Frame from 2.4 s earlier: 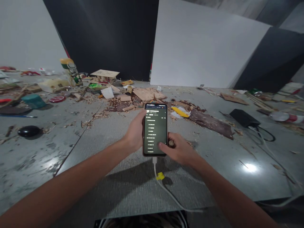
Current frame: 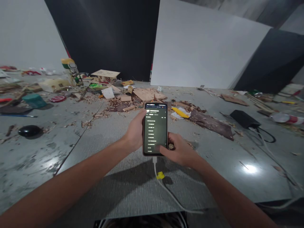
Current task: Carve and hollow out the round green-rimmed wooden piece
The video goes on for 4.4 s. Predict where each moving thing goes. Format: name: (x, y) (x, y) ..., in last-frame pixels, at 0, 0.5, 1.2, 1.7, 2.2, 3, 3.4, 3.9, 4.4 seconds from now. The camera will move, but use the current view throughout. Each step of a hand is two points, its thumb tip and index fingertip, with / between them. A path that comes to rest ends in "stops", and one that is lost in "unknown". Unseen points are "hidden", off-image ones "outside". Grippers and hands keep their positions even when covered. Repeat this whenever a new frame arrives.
right hand: (158, 147)/(158, 146) (157, 149)/(156, 144) (158, 149)/(156, 145) (158, 150)/(156, 144) (157, 150)/(155, 144) (157, 152)/(155, 144) (156, 154)/(154, 142) (158, 139)/(162, 148) (158, 141)/(162, 149)

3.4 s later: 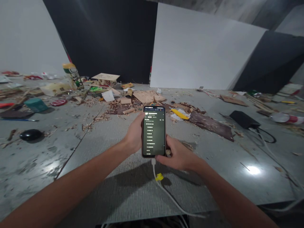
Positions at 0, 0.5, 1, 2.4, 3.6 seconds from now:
right hand: (156, 157)/(154, 145) (157, 142)/(162, 150) (158, 144)/(162, 151) (157, 146)/(155, 146) (159, 141)/(163, 149)

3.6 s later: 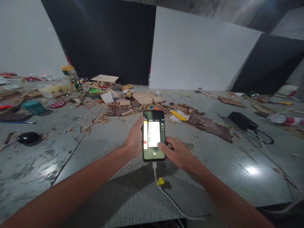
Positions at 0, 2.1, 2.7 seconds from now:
black smartphone: (154, 135) hidden (219, 146)
white charging cable with yellow tag: (160, 187) hidden (254, 186)
left hand: (148, 117)/(152, 118) (137, 143)/(132, 125) (132, 144)/(129, 125)

